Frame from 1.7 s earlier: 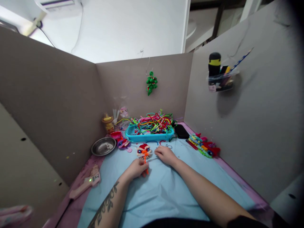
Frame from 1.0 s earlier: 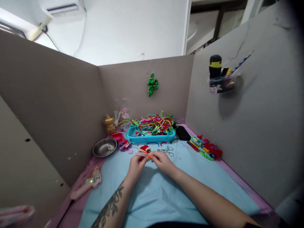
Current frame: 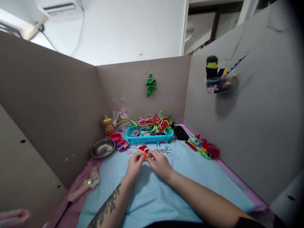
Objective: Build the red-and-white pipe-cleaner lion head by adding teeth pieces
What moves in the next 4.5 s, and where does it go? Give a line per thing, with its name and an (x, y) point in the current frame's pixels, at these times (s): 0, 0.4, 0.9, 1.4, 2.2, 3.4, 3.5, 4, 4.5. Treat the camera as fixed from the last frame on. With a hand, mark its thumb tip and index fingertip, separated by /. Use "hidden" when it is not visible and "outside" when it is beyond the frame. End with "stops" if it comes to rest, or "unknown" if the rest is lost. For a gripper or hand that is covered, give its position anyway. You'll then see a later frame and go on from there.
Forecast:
left hand: (145, 155)/(146, 155) (146, 155)/(146, 153) (148, 157)/(148, 159) (147, 157)/(146, 157) (147, 158)/(147, 160) (145, 154)/(145, 162) (145, 154)/(145, 161) (145, 156)/(146, 158) (147, 155)/(146, 159)
right hand: (148, 158)/(147, 155) (149, 157)/(146, 158) (150, 157)/(149, 159) (148, 159)/(146, 158) (149, 160)/(147, 162) (150, 158)/(149, 160) (149, 158)/(148, 158) (149, 159)/(148, 161) (151, 157)/(151, 160)

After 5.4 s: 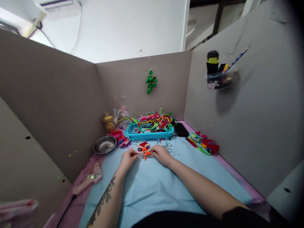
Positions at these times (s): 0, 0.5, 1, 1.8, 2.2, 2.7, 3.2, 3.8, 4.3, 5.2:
left hand: (138, 157)/(138, 156) (134, 157)/(134, 156) (135, 156)/(135, 155) (136, 155)/(135, 155) (142, 150)/(143, 149) (149, 154)/(149, 154) (147, 150)/(147, 156) (147, 151)/(147, 151) (145, 150)/(145, 152) (146, 153)/(142, 151)

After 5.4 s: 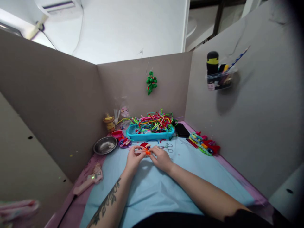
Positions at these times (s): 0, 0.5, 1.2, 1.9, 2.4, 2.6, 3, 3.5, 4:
left hand: (147, 153)/(142, 149) (146, 156)/(148, 154) (147, 157)/(147, 160) (146, 156)/(147, 154) (147, 157)/(150, 156) (147, 157)/(148, 160) (145, 155)/(146, 159) (145, 155)/(146, 154) (145, 156)/(146, 161)
right hand: (150, 154)/(148, 153) (150, 156)/(147, 154) (150, 158)/(150, 160) (149, 156)/(146, 158) (151, 158)/(150, 163) (150, 159)/(149, 159) (149, 157)/(148, 157) (149, 155)/(146, 155) (150, 157)/(150, 158)

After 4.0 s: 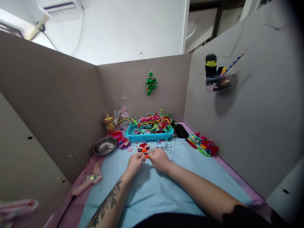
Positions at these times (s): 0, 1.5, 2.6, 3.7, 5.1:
left hand: (144, 156)/(145, 162) (145, 157)/(147, 155) (148, 160)/(149, 156) (147, 157)/(150, 154) (148, 157)/(149, 154)

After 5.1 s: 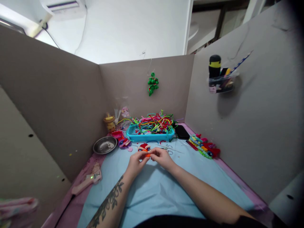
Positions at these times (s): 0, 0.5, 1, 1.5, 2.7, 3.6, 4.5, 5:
left hand: (148, 158)/(149, 154) (149, 155)/(149, 156) (147, 154)/(147, 153) (149, 156)/(149, 155) (147, 157)/(148, 155) (141, 157)/(138, 146) (145, 156)/(138, 143) (141, 157)/(135, 141)
right hand: (150, 156)/(149, 155) (150, 156)/(149, 156) (151, 155)/(149, 148) (150, 155)/(148, 154) (151, 156)/(149, 156) (150, 156)/(148, 156) (151, 155)/(150, 156) (155, 153)/(153, 154)

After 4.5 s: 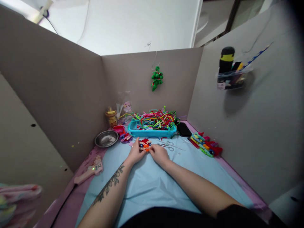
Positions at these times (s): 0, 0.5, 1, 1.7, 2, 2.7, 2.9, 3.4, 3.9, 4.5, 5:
left hand: (146, 151)/(140, 138) (141, 151)/(137, 136) (145, 153)/(139, 136) (137, 150)/(137, 139) (143, 152)/(144, 151) (147, 154)/(146, 149) (148, 153)/(149, 150) (148, 152)/(149, 150) (147, 150)/(148, 154) (148, 153)/(149, 150) (147, 151)/(149, 155)
right hand: (151, 150)/(151, 151) (156, 149)/(154, 149) (155, 155)/(149, 152) (156, 153)/(152, 152) (153, 151)/(149, 150) (152, 153)/(152, 154) stops

